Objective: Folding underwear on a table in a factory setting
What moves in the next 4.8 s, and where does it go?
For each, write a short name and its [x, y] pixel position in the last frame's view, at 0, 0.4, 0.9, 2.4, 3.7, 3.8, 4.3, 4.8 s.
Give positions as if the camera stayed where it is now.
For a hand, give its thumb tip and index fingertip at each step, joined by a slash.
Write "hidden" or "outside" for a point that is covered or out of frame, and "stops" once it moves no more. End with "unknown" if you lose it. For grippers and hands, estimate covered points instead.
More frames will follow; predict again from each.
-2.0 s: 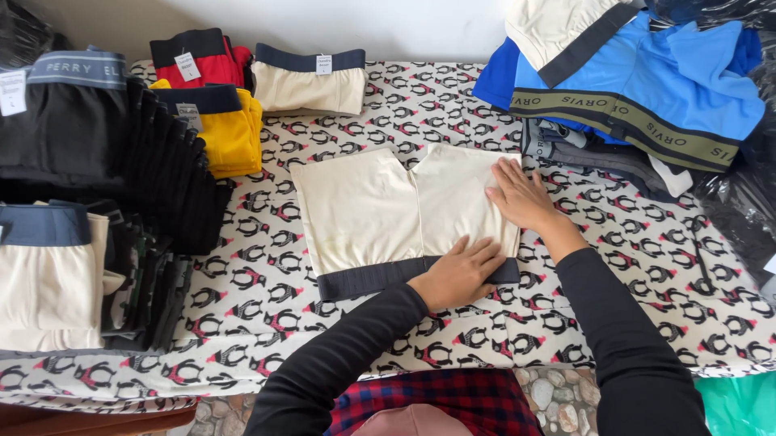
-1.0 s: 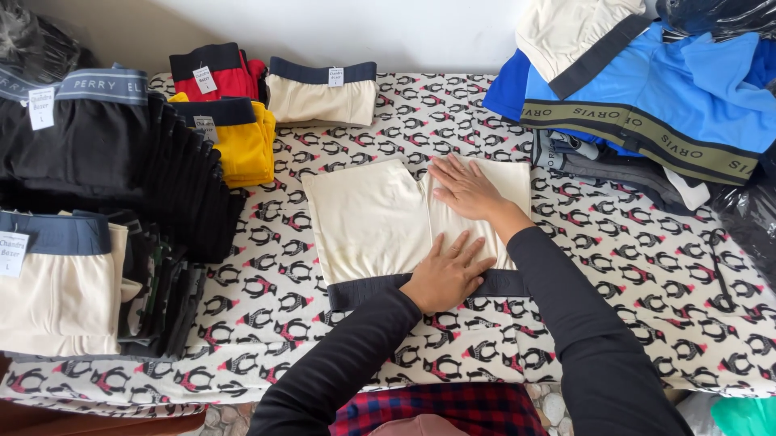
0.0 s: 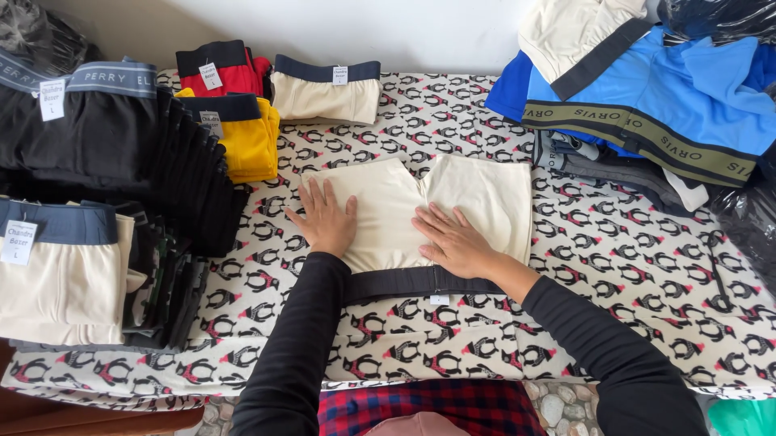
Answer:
cream boxer briefs with dark gray waistband: [421, 229] [421, 229] [421, 229] [421, 227] [397, 231] stops
left hand: [353, 196]/[327, 184] [406, 230]/[393, 202] [419, 264]/[402, 215] [524, 287]/[526, 271] [477, 281]/[471, 257] [480, 283]/[472, 254] [479, 284]/[474, 253] [486, 284]/[470, 257]
right hand: [420, 248]/[412, 221] [419, 242]/[410, 220] [434, 260]/[435, 230] [522, 166]/[531, 156] [453, 176]/[446, 171] [450, 188]/[438, 177] [431, 189]/[433, 168] [467, 167]/[467, 158]

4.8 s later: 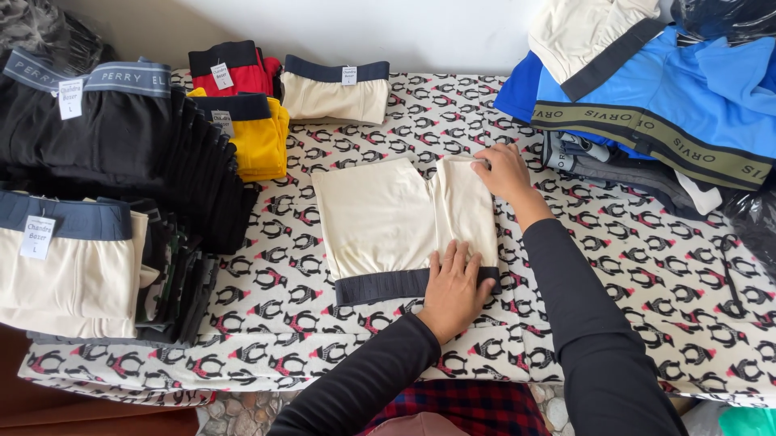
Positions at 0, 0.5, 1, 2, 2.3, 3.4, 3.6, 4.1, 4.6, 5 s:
cream boxer briefs with dark gray waistband: [409, 230] [409, 228] [409, 229] [410, 230] [410, 230] [434, 225] stops
left hand: [495, 282]/[479, 255] [503, 293]/[490, 262] [503, 290]/[487, 255] [403, 252]/[391, 228] [327, 205]/[310, 197] [412, 176]/[408, 176] [416, 179]/[411, 180] [426, 197]/[428, 189] [445, 222]/[430, 198] [450, 250]/[439, 224]
right hand: [475, 166]/[476, 157] [471, 165]/[473, 161] [459, 166]/[458, 160] [397, 219]/[393, 205] [355, 268]/[357, 258] [421, 278]/[427, 274] [423, 277]/[428, 273] [442, 245]/[441, 242] [446, 207]/[442, 186] [455, 256]/[465, 251]

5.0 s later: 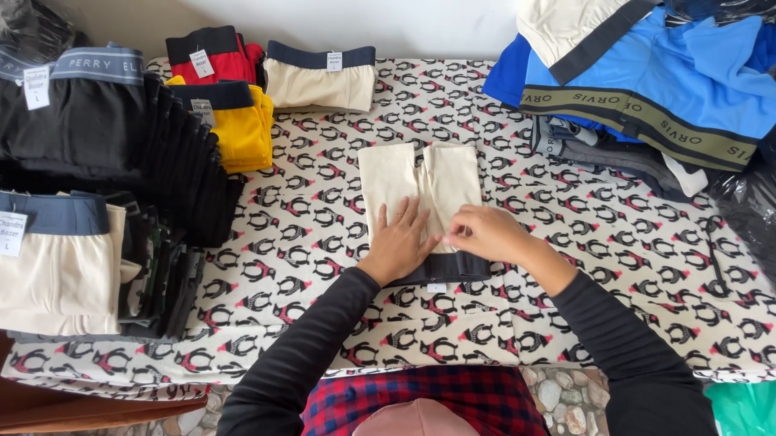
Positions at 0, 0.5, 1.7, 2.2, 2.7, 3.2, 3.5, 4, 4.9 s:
left hand: [439, 236]/[428, 211] [446, 264]/[455, 245] [460, 274]/[457, 246] [459, 272]/[457, 246] [458, 272]/[456, 247] [399, 246]/[413, 240] [403, 270]/[419, 250] [390, 278]/[410, 253] [371, 275]/[390, 265]
right hand: [445, 243]/[454, 237] [467, 279]/[470, 265] [442, 210]/[441, 182] [432, 181]/[440, 158] [442, 224]/[432, 202] [434, 229]/[433, 206] [432, 234]/[422, 215] [431, 262]/[415, 238] [482, 266]/[457, 250]

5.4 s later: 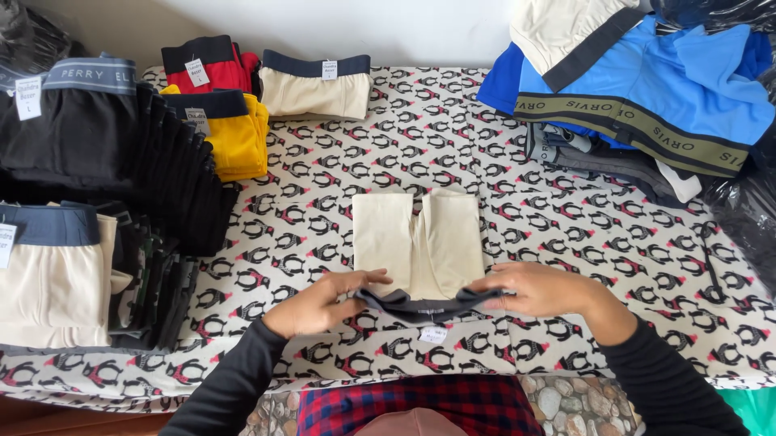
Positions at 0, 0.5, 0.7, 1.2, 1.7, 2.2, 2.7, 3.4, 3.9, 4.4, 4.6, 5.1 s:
cream boxer briefs with dark gray waistband: [420, 257] [413, 216] stops
left hand: [366, 302]/[380, 302] [362, 195]/[368, 195] [365, 188]/[363, 188] [364, 197]/[353, 189] [359, 199]/[352, 205] [362, 190]/[352, 202] [364, 188]/[358, 187] [365, 190]/[353, 173] [412, 225]/[400, 194] unknown
right hand: [484, 303]/[469, 294] [464, 198]/[463, 205] [466, 195]/[468, 200] [459, 194]/[469, 196] [461, 190]/[471, 194] [462, 189]/[471, 192] [465, 189]/[471, 190] [462, 189]/[472, 166] [423, 222]/[425, 189] [427, 222]/[417, 206] [428, 222]/[418, 205] [424, 226]/[419, 213]

